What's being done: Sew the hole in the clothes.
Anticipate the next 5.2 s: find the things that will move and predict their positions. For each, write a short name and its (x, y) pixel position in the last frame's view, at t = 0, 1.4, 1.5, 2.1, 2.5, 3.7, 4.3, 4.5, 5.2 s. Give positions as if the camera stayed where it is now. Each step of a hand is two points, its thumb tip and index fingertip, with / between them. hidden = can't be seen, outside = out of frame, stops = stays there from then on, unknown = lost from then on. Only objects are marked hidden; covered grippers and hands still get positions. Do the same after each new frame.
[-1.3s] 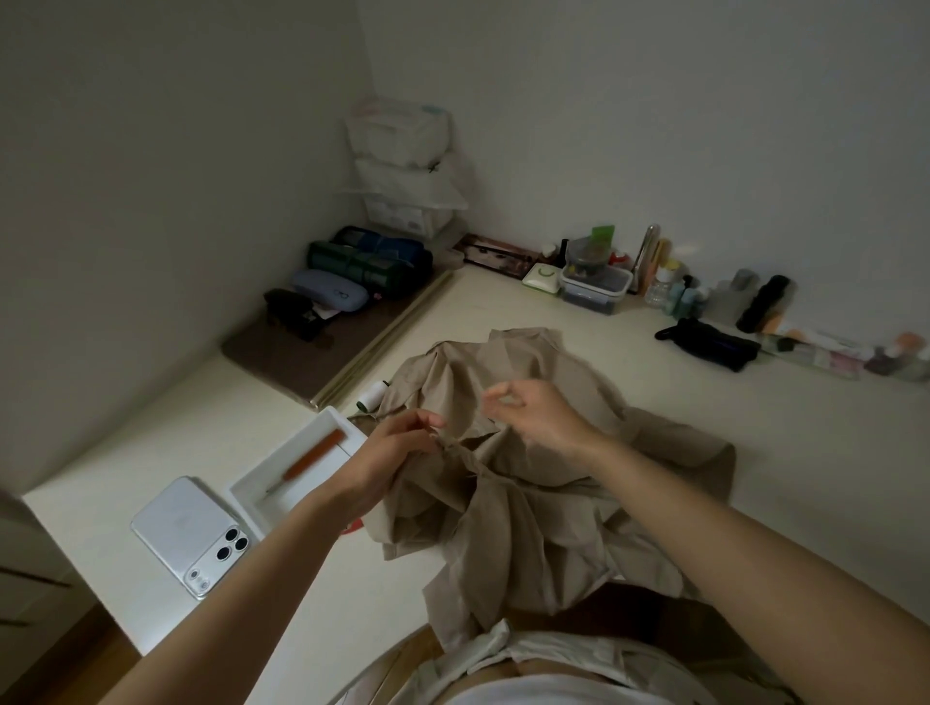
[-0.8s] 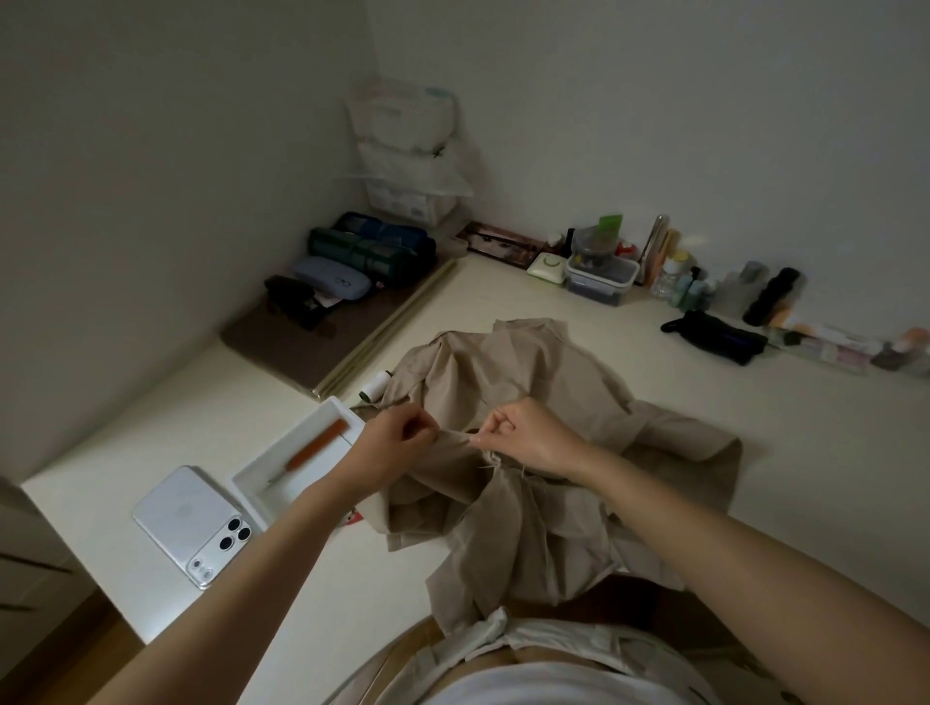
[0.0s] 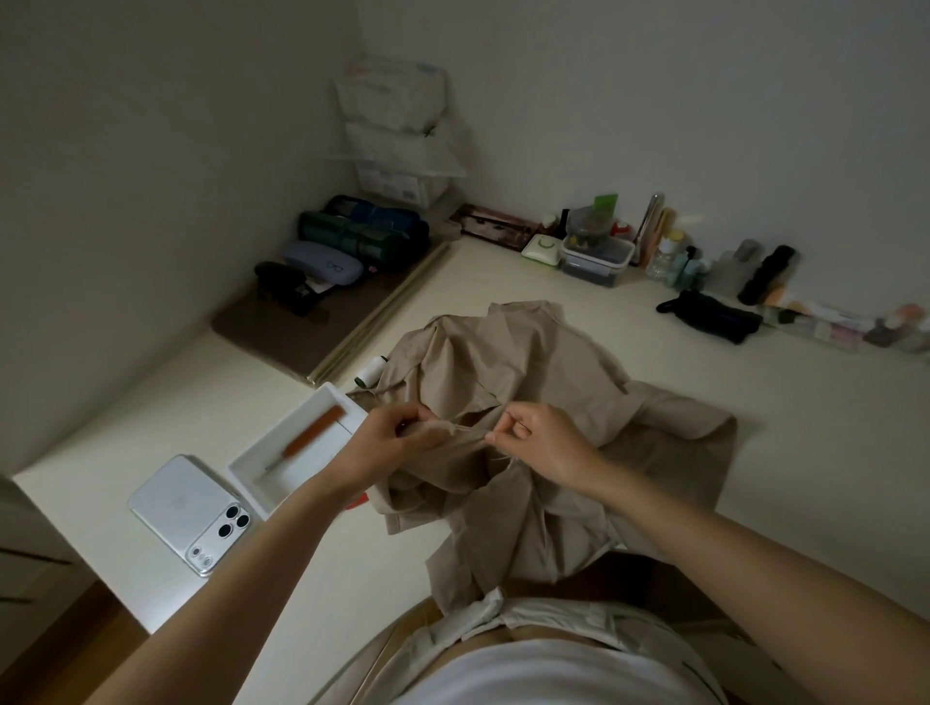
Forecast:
sewing needle with thread: (490, 432) (466, 412) (465, 414) (467, 415) (466, 406) (448, 390) (446, 395) (435, 390) (444, 376)
left hand: (447, 426)/(447, 434) (445, 416)/(448, 420) (445, 416)/(448, 420) (447, 402)/(451, 415) (454, 397)/(458, 412) (444, 390)/(455, 405) (439, 394)/(446, 402) (429, 386)/(435, 398) (453, 383)/(456, 391)
right hand: (483, 433)/(505, 442) (476, 405)/(475, 415) (475, 410)/(475, 419) (474, 415)/(469, 419) (469, 415)/(461, 419) (457, 401)/(447, 389) (447, 397)/(439, 406) (459, 406)/(466, 425) (446, 371)/(441, 367)

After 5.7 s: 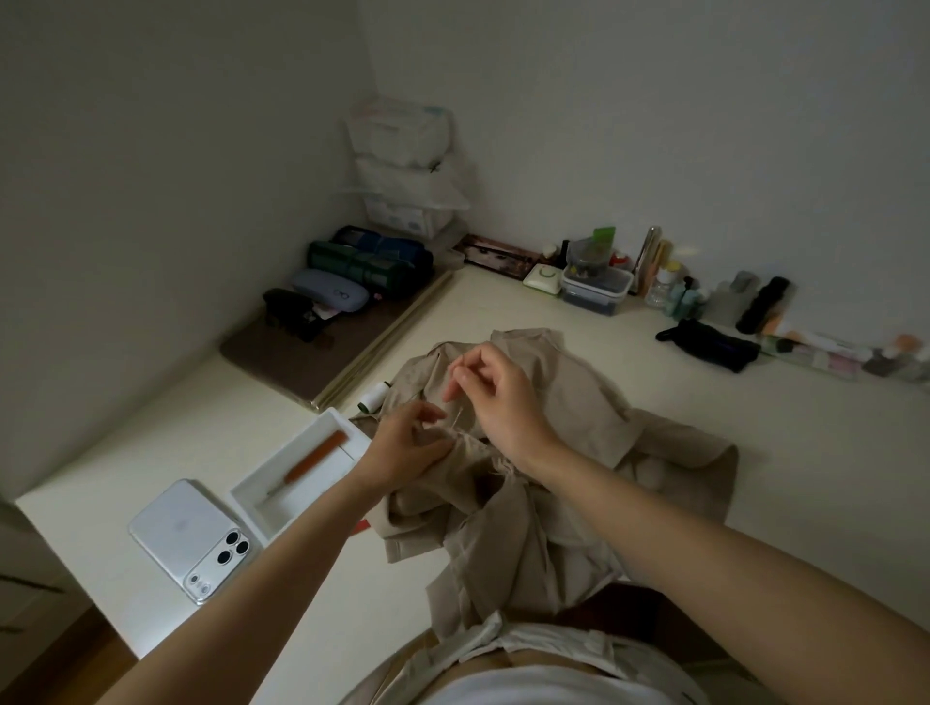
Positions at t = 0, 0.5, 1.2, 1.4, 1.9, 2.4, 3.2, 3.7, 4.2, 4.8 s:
sewing needle with thread: (455, 369) (545, 394) (465, 373) (495, 386) (550, 430) (473, 386) (516, 408) (482, 418) (485, 426) (475, 433)
left hand: (451, 434)/(449, 413) (433, 379)/(450, 394) (445, 359)/(463, 381) (436, 358)/(453, 378) (453, 340)/(470, 355) (460, 370)/(474, 388) (457, 401)/(466, 408) (446, 401)/(464, 411) (452, 451)/(434, 460) (460, 431)/(458, 448)
right hand: (456, 368)/(450, 372) (555, 393)/(539, 398) (467, 376)/(457, 390) (489, 381)/(483, 397) (549, 435)/(559, 439) (462, 395)/(453, 400) (514, 421)/(510, 405) (477, 418)/(476, 427) (491, 440)/(481, 412) (467, 437)/(473, 442)

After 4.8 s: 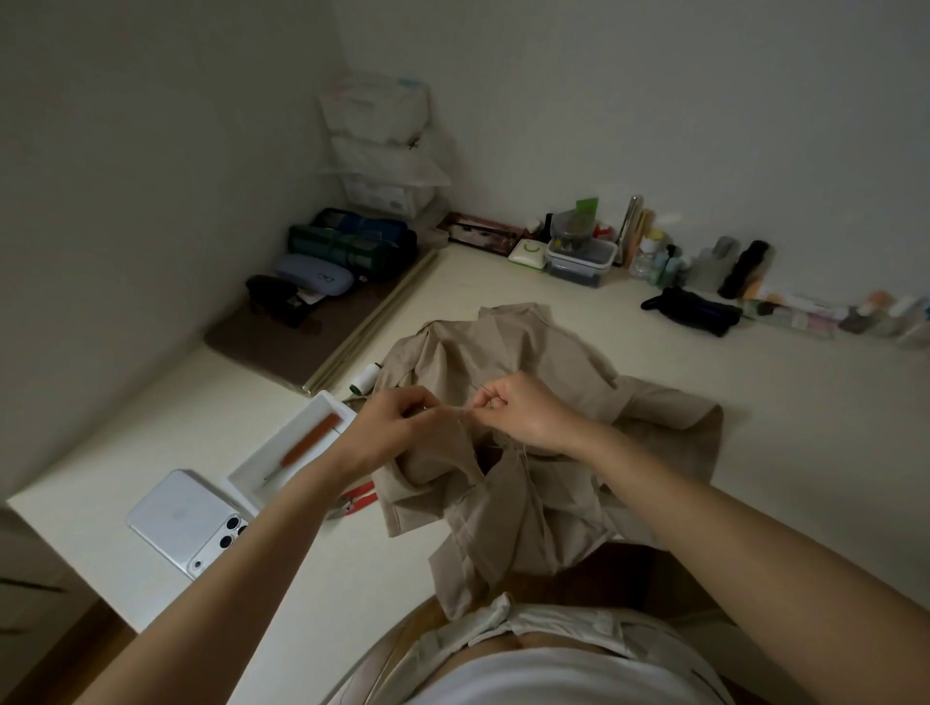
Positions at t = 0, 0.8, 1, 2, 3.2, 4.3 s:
sewing needle with thread: (468, 406) (465, 405) (455, 410) (447, 402) (448, 380) (467, 380)
left hand: (453, 404)/(451, 420) (429, 397)/(432, 404) (431, 394)/(434, 402) (425, 386)/(427, 361) (437, 376)/(440, 372) (461, 388)/(468, 387)
right hand: (460, 410)/(466, 415) (470, 400)/(467, 406) (461, 408)/(461, 418) (449, 403)/(451, 414) (458, 385)/(454, 386) (473, 378)/(473, 372)

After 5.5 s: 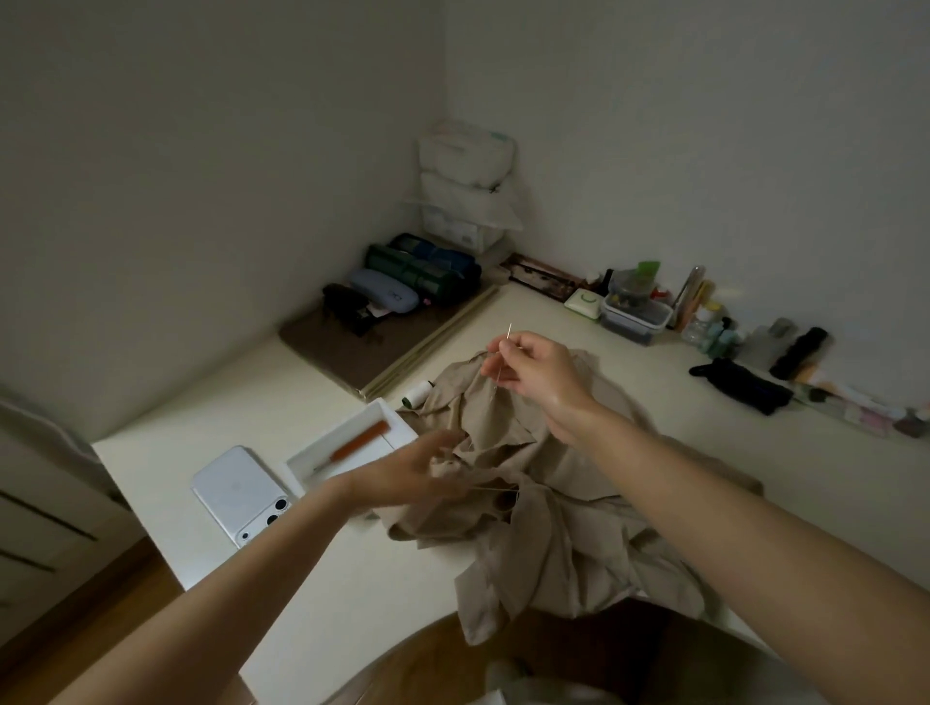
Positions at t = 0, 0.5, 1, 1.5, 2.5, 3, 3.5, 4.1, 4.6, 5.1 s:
beige garment: (545, 488) (555, 476) stops
sewing needle with thread: (509, 334) (526, 411) (432, 502) (515, 543) (440, 617) (568, 623) (463, 629) (545, 617) (499, 536) (486, 523)
left hand: (470, 482)/(472, 436) (415, 441)/(430, 463) (398, 513)/(417, 526) (390, 568)/(401, 582) (424, 598)/(423, 608) (415, 598)/(424, 624) (454, 623)/(452, 646) (459, 587)/(465, 608) (479, 540)/(484, 559) (492, 529)/(487, 541)
right hand: (503, 342)/(486, 349) (542, 399)/(517, 404) (453, 477)/(430, 497) (488, 534)/(486, 560) (434, 629)/(438, 654) (548, 602)/(551, 613) (453, 631)/(456, 676) (530, 593)/(533, 600) (491, 529)/(490, 564) (485, 520)/(474, 539)

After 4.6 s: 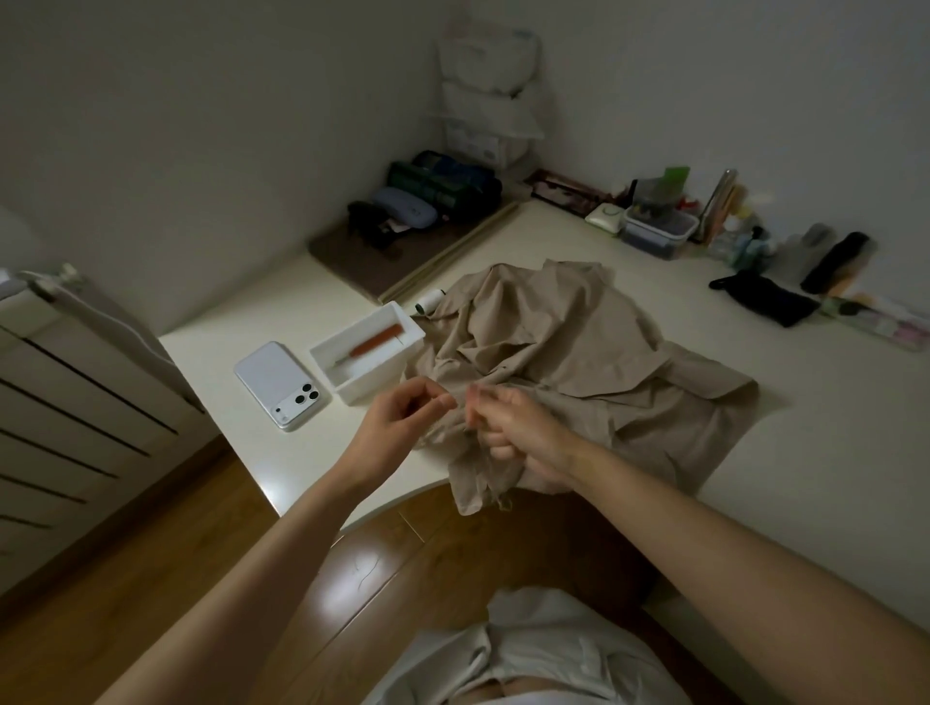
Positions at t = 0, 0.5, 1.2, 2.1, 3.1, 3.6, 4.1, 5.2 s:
sewing needle with thread: (471, 394) (467, 390) (518, 373) (512, 324) (537, 297) (507, 341) (545, 286) (503, 361)
left hand: (453, 396)/(456, 411) (471, 395)/(468, 408) (455, 327)/(461, 336) (488, 347)/(480, 293) (481, 317)/(483, 324) (492, 335)/(490, 341) (497, 346)/(499, 353) (479, 350)/(480, 358)
right hand: (465, 389)/(462, 416) (465, 387)/(456, 405) (498, 385)/(514, 400) (504, 328)/(521, 346) (550, 281)/(530, 294) (515, 334)/(497, 341) (558, 285)/(539, 284) (510, 360)/(499, 362)

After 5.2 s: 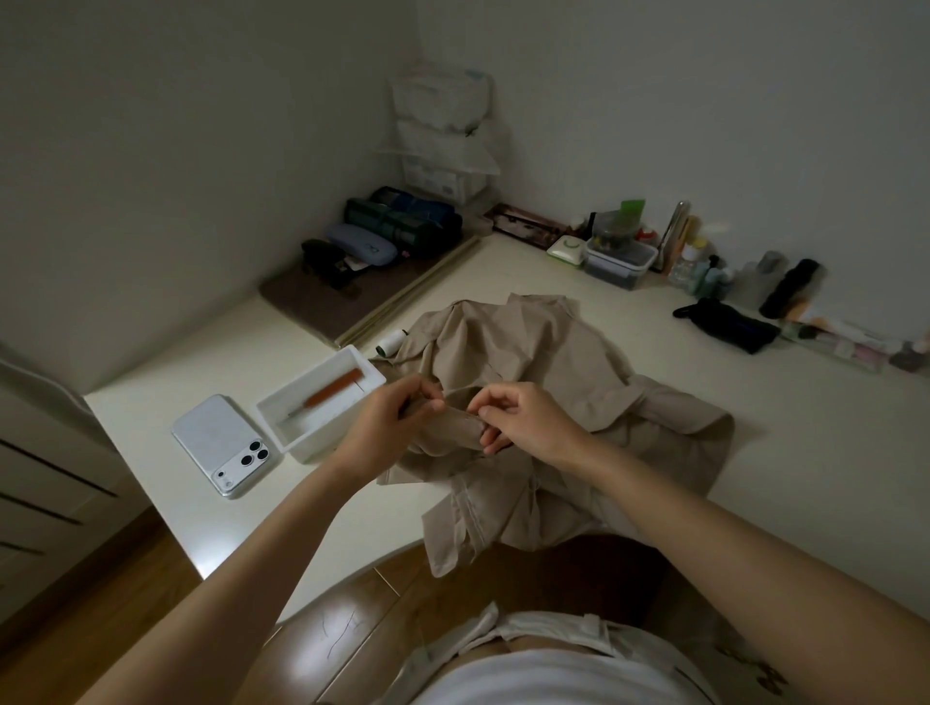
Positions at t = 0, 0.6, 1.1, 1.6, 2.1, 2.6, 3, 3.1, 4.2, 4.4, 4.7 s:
sewing needle with thread: (469, 410) (466, 419) (472, 404) (466, 401) (453, 383) (451, 377) (451, 374) (452, 373) (532, 329) (491, 364) (465, 414)
left hand: (443, 399)/(443, 408) (450, 410)/(453, 420) (460, 403)/(469, 418) (457, 397)/(464, 410) (461, 383)/(468, 396) (452, 375)/(463, 387) (454, 373)/(461, 388) (445, 371)/(450, 385) (410, 329)/(430, 343) (407, 328)/(425, 344) (426, 358)/(436, 369)
right hand: (477, 408)/(465, 412) (477, 414)/(466, 421) (476, 411)/(463, 411) (472, 404)/(460, 407) (459, 384)/(454, 377) (473, 396)/(458, 376) (453, 380)/(453, 377) (453, 372)/(454, 374) (531, 338)/(525, 349) (485, 369)/(489, 382) (460, 450)/(465, 422)

